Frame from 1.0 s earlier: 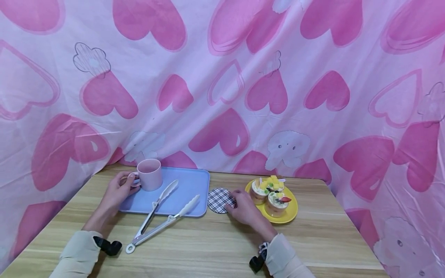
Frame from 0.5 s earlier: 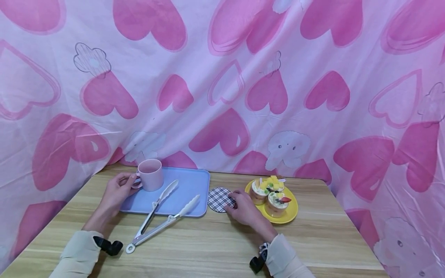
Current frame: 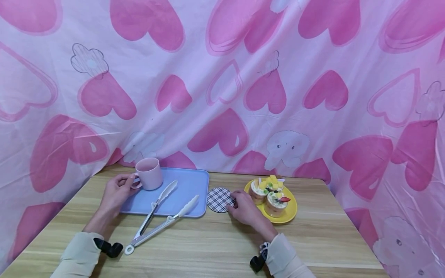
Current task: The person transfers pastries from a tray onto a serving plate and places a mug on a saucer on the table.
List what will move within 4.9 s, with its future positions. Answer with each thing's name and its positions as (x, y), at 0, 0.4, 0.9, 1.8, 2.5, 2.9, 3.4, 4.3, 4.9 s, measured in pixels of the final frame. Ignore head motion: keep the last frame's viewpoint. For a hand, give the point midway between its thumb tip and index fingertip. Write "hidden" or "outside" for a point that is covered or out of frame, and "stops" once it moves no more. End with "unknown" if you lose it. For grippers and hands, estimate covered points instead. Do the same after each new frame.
pink mug: (149, 173) (148, 167) (160, 165) (188, 173) (203, 180) (210, 183) (216, 184) (222, 188) (222, 188)
left hand: (132, 176) (132, 171) (144, 168) (173, 174) (188, 179) (196, 181) (203, 182) (211, 185) (210, 184)

